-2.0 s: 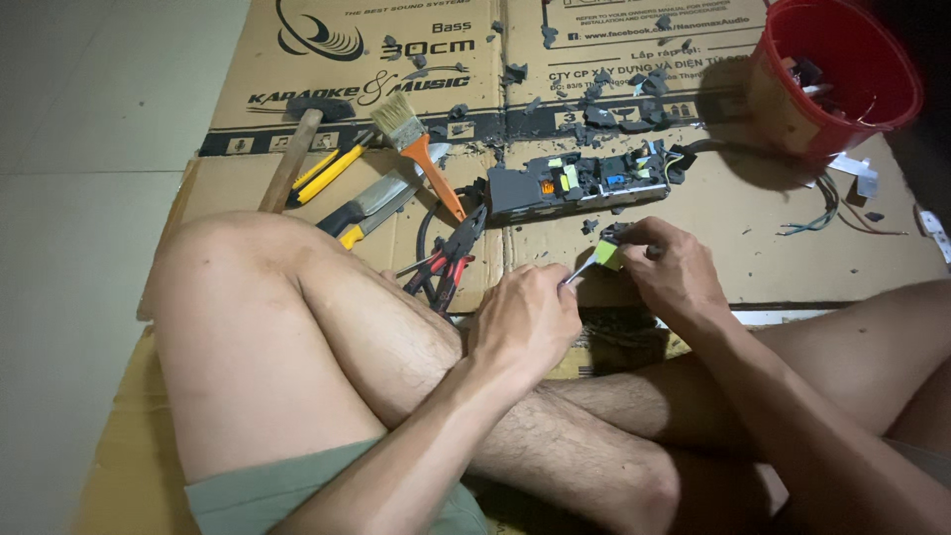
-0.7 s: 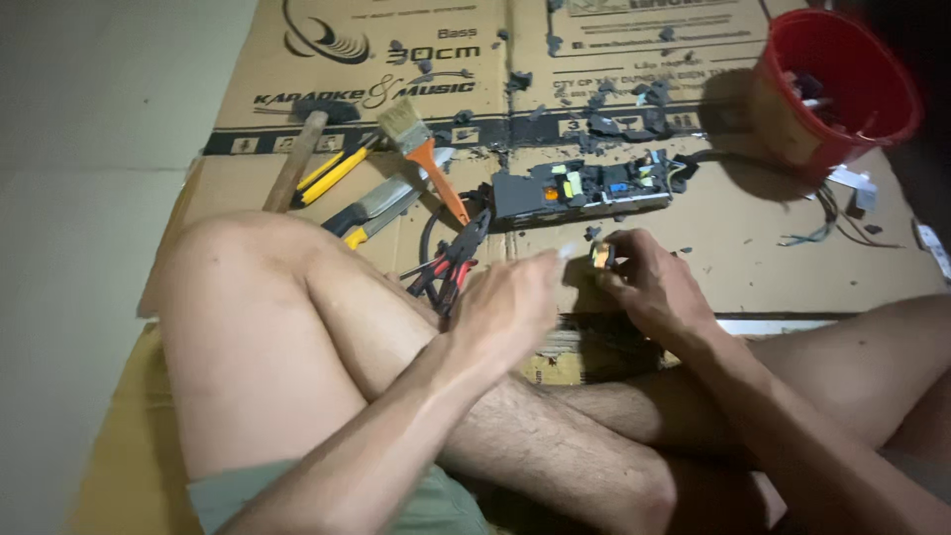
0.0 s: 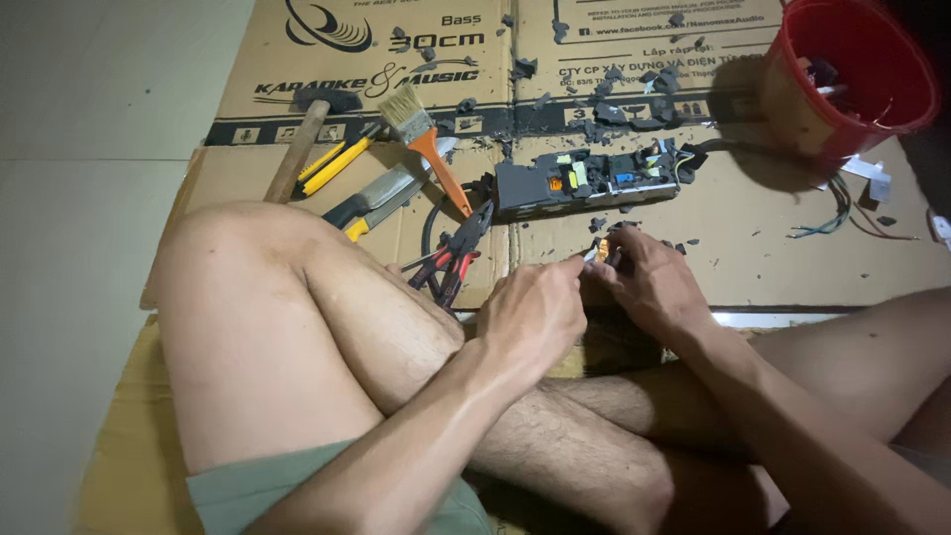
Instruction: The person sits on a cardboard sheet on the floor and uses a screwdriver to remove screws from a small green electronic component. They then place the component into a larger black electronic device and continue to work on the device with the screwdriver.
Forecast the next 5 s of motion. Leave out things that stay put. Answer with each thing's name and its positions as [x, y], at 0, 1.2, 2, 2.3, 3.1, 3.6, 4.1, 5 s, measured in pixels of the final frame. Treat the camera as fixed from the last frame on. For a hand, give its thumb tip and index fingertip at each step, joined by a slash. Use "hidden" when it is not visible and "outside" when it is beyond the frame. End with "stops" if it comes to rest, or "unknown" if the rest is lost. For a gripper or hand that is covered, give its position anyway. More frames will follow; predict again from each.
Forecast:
left hand: [567, 292]/[586, 275] [572, 288]/[590, 265] [571, 275]/[590, 261] [576, 281]/[596, 262] [581, 292]/[596, 272] [576, 299]/[592, 288] [582, 293]/[604, 280] [586, 296]/[605, 282]
right hand: [589, 262]/[606, 245] [594, 248]/[613, 236] [606, 244]/[604, 234] [614, 244]/[610, 244] [616, 276]/[619, 254] [603, 270]/[618, 248] [603, 262]/[610, 253] [601, 261]/[611, 257]

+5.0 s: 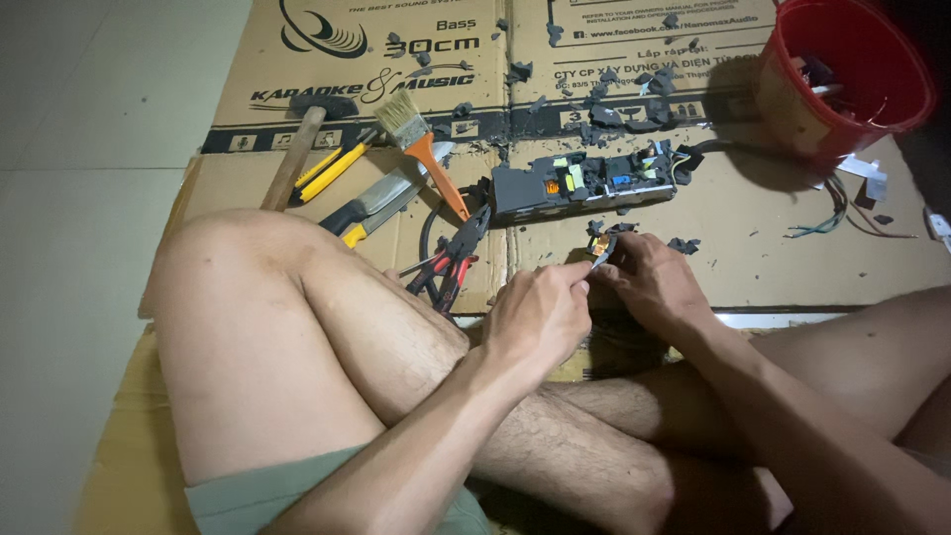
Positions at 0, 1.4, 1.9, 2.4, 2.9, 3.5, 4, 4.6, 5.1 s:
small green transformer component: [605, 248] [578, 271] [580, 276] [592, 278] [594, 275] [579, 256] [584, 255] [592, 265] [593, 257]
metal-shaft screwdriver: [599, 262] [566, 289] hidden hidden hidden [558, 250] [560, 235] [560, 299] [568, 276]
left hand: [583, 300]/[602, 285] [589, 257]/[571, 280] [593, 255]/[577, 270] [600, 267]/[589, 275] [598, 291]/[582, 295] [590, 290]/[571, 281] [592, 251]/[573, 255] [585, 258]/[591, 279] [556, 299]/[566, 294]
right hand: [598, 264]/[609, 260] [588, 267]/[591, 251] [604, 262]/[598, 262] [605, 260]/[603, 268] [608, 273]/[601, 261] [607, 272]/[596, 267] [598, 268]/[604, 274] [583, 270]/[599, 257] [588, 274]/[586, 232]

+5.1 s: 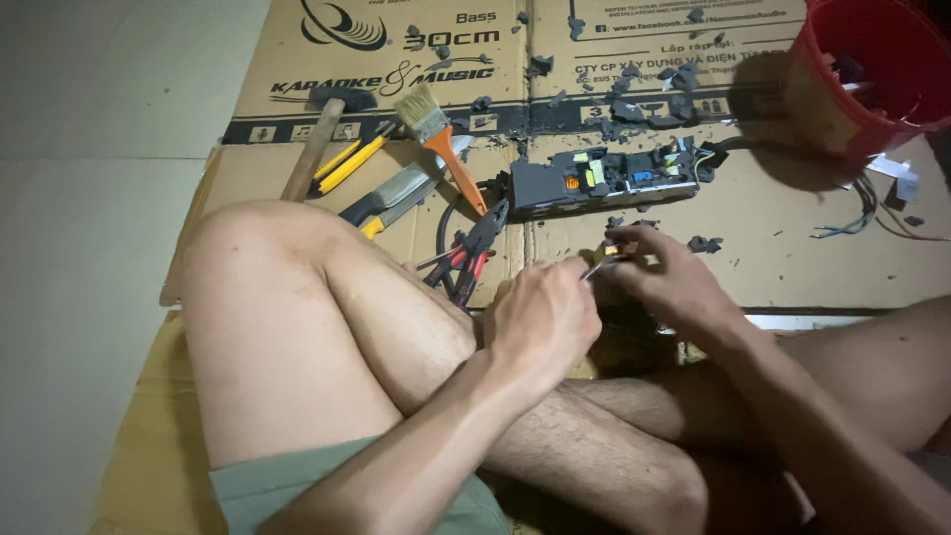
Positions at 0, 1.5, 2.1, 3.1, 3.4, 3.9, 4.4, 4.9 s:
small green transformer component: [612, 256] [615, 254] [616, 250] [598, 249] [597, 256] [611, 265] [596, 270] [599, 280]
metal-shaft screwdriver: [588, 273] [595, 255] [596, 252] [532, 244] [555, 237] [554, 237] [549, 243] [541, 250]
left hand: [576, 296]/[586, 292] [583, 294]/[599, 280] [568, 290]/[593, 279] [599, 262]/[575, 245] [598, 257]/[573, 245] [601, 264]/[586, 257] [578, 270]/[577, 271] [580, 270]/[570, 280]
right hand: [608, 272]/[605, 230] [601, 258]/[622, 238] [600, 260]/[621, 241] [607, 255]/[614, 252] [622, 247]/[613, 255] [627, 237]/[612, 240] [610, 254]/[595, 246] [610, 256]/[598, 260]

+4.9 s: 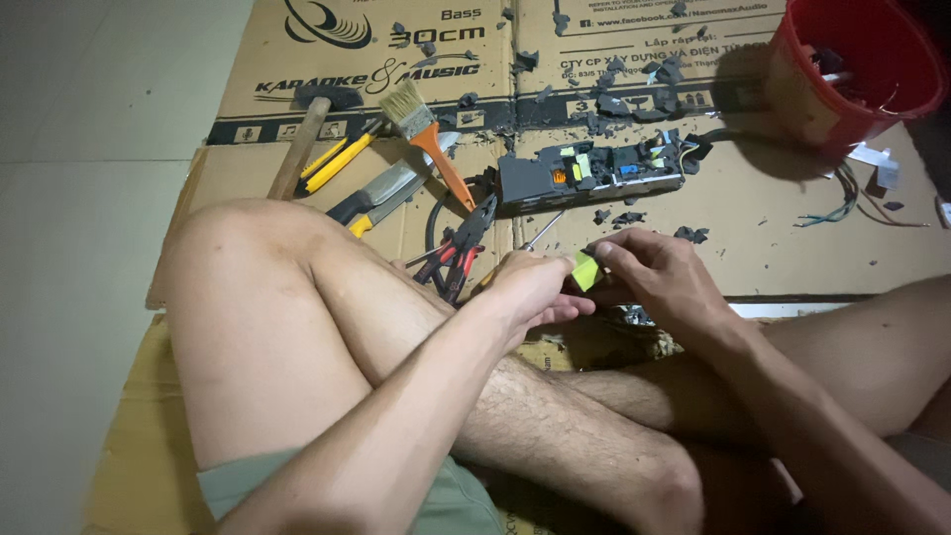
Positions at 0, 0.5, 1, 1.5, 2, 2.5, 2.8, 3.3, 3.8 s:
small green transformer component: [587, 270] [607, 251] [609, 241] [610, 241] [608, 249] [592, 254] [600, 253] [593, 260] [576, 254]
metal-shaft screwdriver: [529, 242] [543, 226] [585, 250] [590, 243] [585, 255] [557, 253] [582, 254] [577, 261] [572, 263]
left hand: [568, 261]/[559, 272] [546, 248]/[538, 236] [558, 283]/[575, 273] [563, 282]/[574, 287] [559, 275]/[570, 282] [563, 307]/[571, 289] [561, 298]/[580, 281] [553, 306]/[573, 269] [563, 302]/[587, 290]
right hand: [597, 247]/[585, 250] [591, 267]/[613, 234] [586, 252]/[608, 235] [583, 247]/[604, 240] [583, 263]/[610, 244] [582, 273]/[598, 247] [587, 270]/[604, 256] [590, 274]/[596, 258] [576, 269]/[579, 244]

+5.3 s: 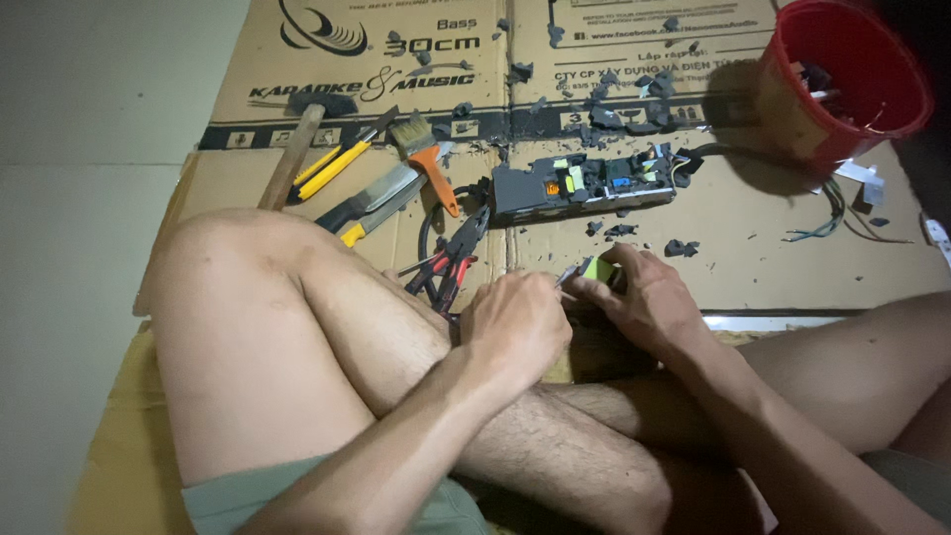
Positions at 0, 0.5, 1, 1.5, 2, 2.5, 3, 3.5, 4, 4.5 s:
small green transformer component: [597, 270] [596, 270] [596, 270] [598, 270] [594, 270] [596, 269] [600, 265] [599, 264] [591, 253] [574, 276]
metal-shaft screwdriver: [566, 276] [573, 273] [576, 272] [578, 268] [576, 269] [576, 271] [583, 263] [573, 268] [555, 256] [568, 251]
left hand: [547, 306]/[549, 317] [554, 327]/[564, 316] [559, 339]/[560, 343] [565, 318]/[563, 326] [555, 298]/[559, 310] [557, 322]/[563, 316] [564, 306]/[574, 318] [551, 321]/[558, 303] [561, 265]/[551, 275] [556, 295]/[573, 279]
right hand: [581, 278]/[602, 265] [579, 272]/[603, 265] [577, 276]/[604, 267] [590, 277]/[603, 267] [588, 282]/[601, 264] [585, 274]/[600, 263] [595, 279]/[603, 260] [590, 272]/[599, 259] [587, 266]/[596, 241] [585, 295]/[568, 256]

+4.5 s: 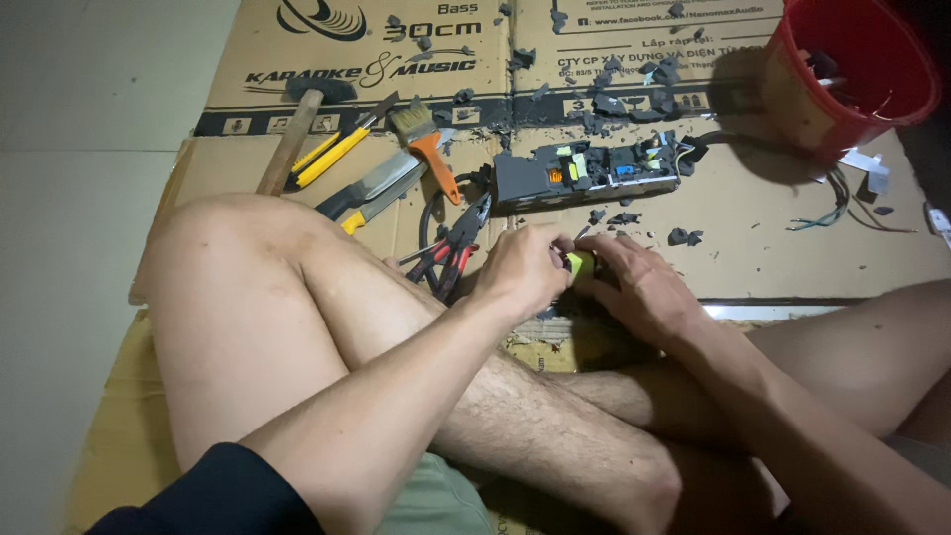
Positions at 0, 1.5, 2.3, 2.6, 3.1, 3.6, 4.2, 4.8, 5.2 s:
small green transformer component: [578, 265] [595, 253] [595, 265] [612, 242] [616, 238] [603, 254] [658, 233] [781, 197] [785, 178]
metal-shaft screwdriver: [572, 239] hidden [583, 236] [572, 246] [572, 254] [568, 257] [575, 263] [574, 264] [568, 244]
left hand: [560, 283]/[577, 267] [570, 253]/[579, 249] [570, 250]/[569, 265] [550, 291]/[554, 268] [567, 281]/[561, 284] [564, 282]/[560, 283] [575, 295]/[571, 293] [574, 282]/[567, 281] [568, 266]/[566, 265]
right hand: [589, 283]/[573, 244] [594, 267]/[587, 241] [582, 278]/[575, 258] [625, 237]/[610, 240] [628, 247]/[625, 229] [605, 275]/[612, 223] [671, 223]/[682, 241] [795, 190]/[791, 214] [636, 229]/[644, 211]

